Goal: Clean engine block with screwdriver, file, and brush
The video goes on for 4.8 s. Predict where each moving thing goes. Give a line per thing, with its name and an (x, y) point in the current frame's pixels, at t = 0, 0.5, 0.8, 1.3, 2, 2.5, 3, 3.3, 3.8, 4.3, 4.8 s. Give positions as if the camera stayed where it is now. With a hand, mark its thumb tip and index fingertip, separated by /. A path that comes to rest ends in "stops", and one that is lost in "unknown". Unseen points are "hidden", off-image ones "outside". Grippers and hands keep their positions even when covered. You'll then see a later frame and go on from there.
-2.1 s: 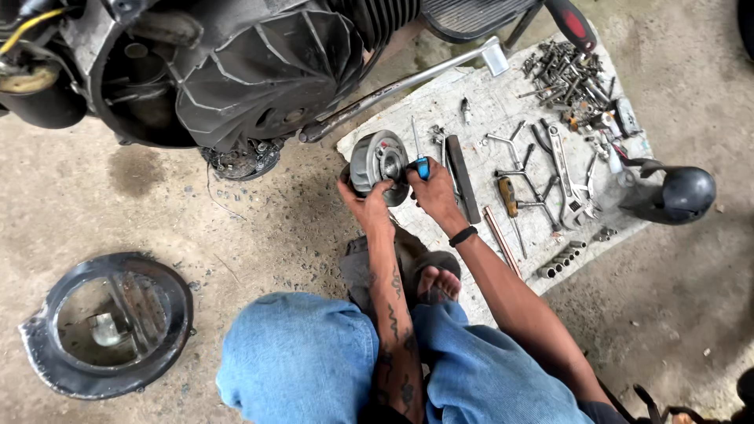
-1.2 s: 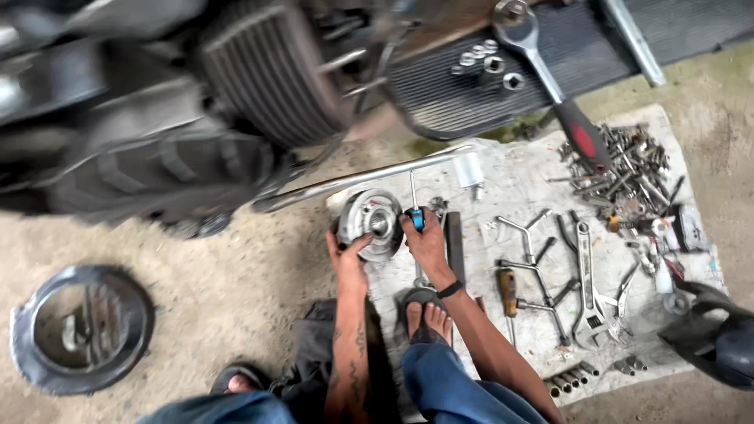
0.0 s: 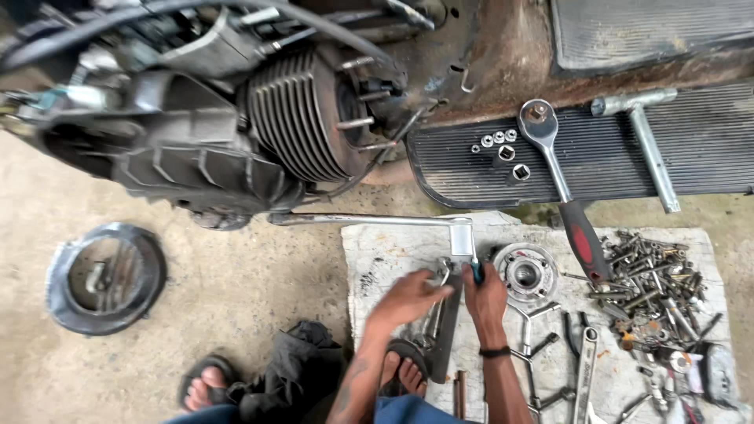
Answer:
blue-handled screwdriver: (476, 266) (463, 284) (452, 298) (433, 323) (381, 212) (388, 198) (392, 195) (394, 186) (396, 184) (396, 173) (389, 171)
left hand: (457, 297)/(439, 284) (232, 191)/(121, 169) (238, 173)/(145, 156) (241, 175)/(141, 157) (276, 160)/(182, 91) (325, 161)/(306, 80) (336, 162)/(306, 81) (332, 170)/(309, 80) (333, 178)/(326, 85) (340, 165)/(327, 82) (337, 164)/(326, 82)
right hand: (465, 266)/(476, 267) (459, 264)/(468, 260) (458, 263)/(469, 258) (438, 294)/(427, 294) (375, 224)/(373, 178) (380, 209)/(383, 172) (388, 204)/(388, 170) (390, 198)/(388, 165) (388, 194)/(388, 156) (388, 187)/(382, 150) (384, 182)/(377, 145)

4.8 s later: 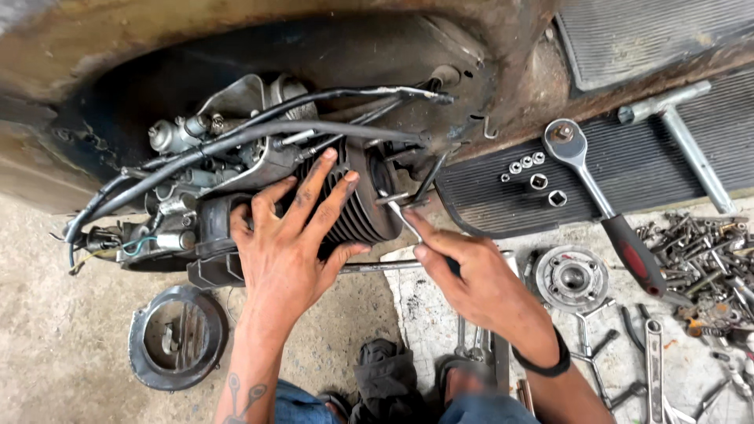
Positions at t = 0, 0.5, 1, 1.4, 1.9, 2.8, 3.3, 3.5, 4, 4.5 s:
blue-handled screwdriver: (423, 239) (425, 228) (431, 244) (426, 226) (424, 231) (423, 223) (421, 232) (428, 242) (428, 234) (423, 232)
right hand: (420, 253)/(405, 214) (423, 239)/(397, 214) (427, 253)/(411, 217) (425, 242)/(407, 220) (422, 249)/(403, 237) (419, 239)/(403, 212) (417, 245)/(394, 220) (421, 251)/(398, 230) (421, 247)/(404, 225) (422, 250)/(407, 208)

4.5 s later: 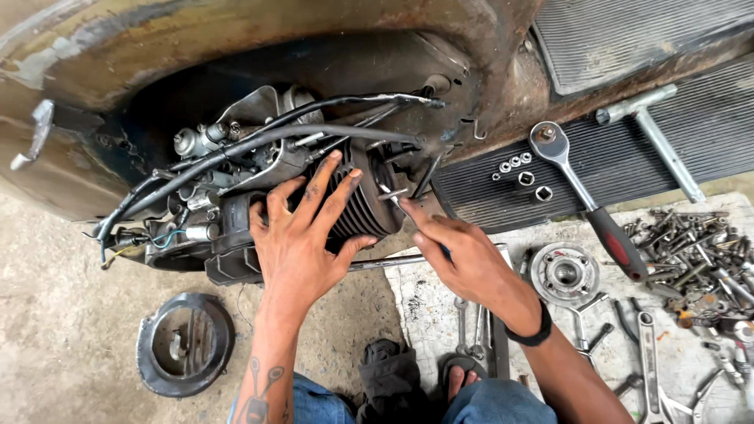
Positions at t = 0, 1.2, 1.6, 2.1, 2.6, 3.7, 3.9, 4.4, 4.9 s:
blue-handled screwdriver: (418, 224) (420, 237) (418, 235) (419, 242) (414, 235) (430, 202) stops
right hand: (418, 240)/(404, 202) (424, 249)/(408, 214) (418, 247)/(406, 211) (416, 249)/(403, 210) (413, 244)/(404, 205) (420, 200)/(395, 176) stops

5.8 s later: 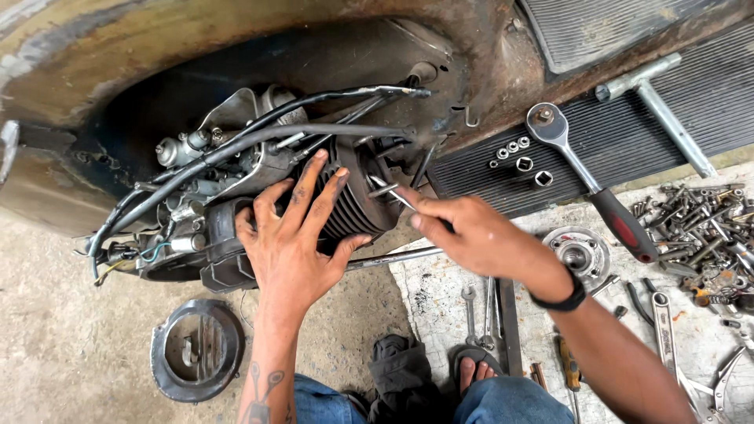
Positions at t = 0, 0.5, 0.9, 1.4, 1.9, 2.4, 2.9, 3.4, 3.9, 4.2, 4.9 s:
blue-handled screwdriver: (421, 213) (423, 212) (423, 213) (419, 206) (417, 201) (418, 218) (410, 225) (416, 215) (459, 252) (448, 304) (438, 261)
left hand: (372, 230)/(342, 172) (374, 231)/(344, 171) (375, 229)/(343, 168) (375, 229)/(346, 169) (376, 231)/(344, 170) (375, 229)/(342, 167) (373, 233)/(338, 171) (373, 233)/(340, 171) (371, 241)/(344, 181) (426, 318)/(410, 294) (362, 231)/(351, 196)
right hand: (414, 229)/(396, 219) (412, 221)/(395, 193) (413, 215)/(396, 191) (417, 209)/(393, 184) (408, 212)/(389, 196) (411, 227)/(388, 202) (406, 226)/(389, 190) (410, 230)/(394, 214) (447, 262)/(450, 222) (436, 304)/(435, 276) (443, 277)/(437, 228)

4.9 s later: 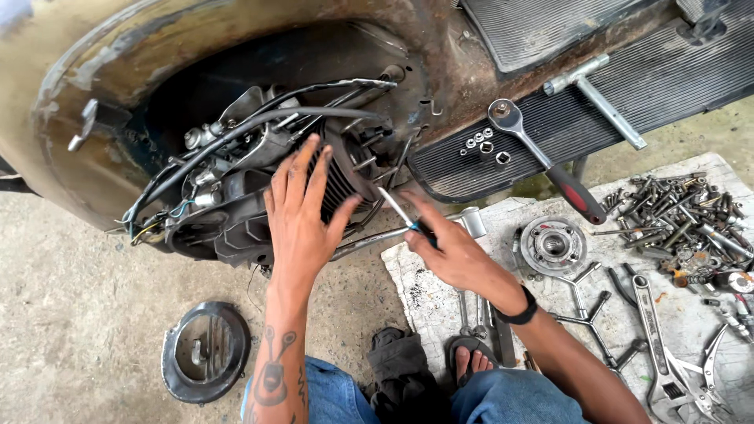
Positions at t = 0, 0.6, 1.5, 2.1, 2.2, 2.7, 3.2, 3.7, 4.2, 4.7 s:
blue-handled screwdriver: (413, 225) (388, 177) (399, 208) (395, 185) (394, 184) (396, 199) (395, 184) (394, 183) stops
left hand: (346, 190)/(335, 160) (375, 208)/(328, 142) (385, 203)/(331, 139) stops
right hand: (417, 236)/(412, 198) (379, 182)/(365, 162) (396, 217)/(387, 196) (394, 184)/(388, 171) (394, 184)/(389, 174) (387, 196)/(381, 180) (395, 182)/(386, 168) (388, 181)/(380, 165) (385, 171)/(377, 156) (392, 177)/(383, 166)

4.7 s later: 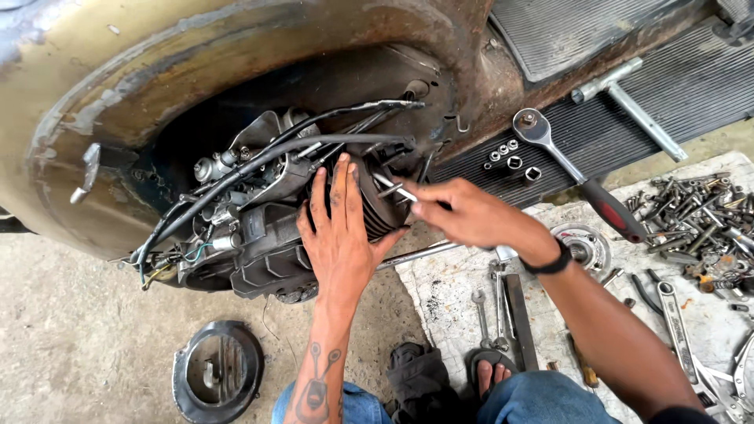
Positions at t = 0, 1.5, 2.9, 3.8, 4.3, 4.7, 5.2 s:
blue-handled screwdriver: (421, 201) (418, 208) (415, 213) (425, 209) (421, 207) (449, 208) (471, 291)
left hand: (405, 225)/(350, 166) (402, 225)/(349, 168) (403, 226)/(347, 171) (402, 222)/(351, 164) (406, 220)/(354, 163) (414, 224)/(356, 162) (446, 274)/(434, 269)
right hand: (418, 203)/(405, 187) (409, 208)/(401, 193) (411, 220)/(400, 202) (414, 213)/(403, 197) (414, 208)/(396, 197) (432, 229)/(424, 190) (454, 292)/(450, 264)

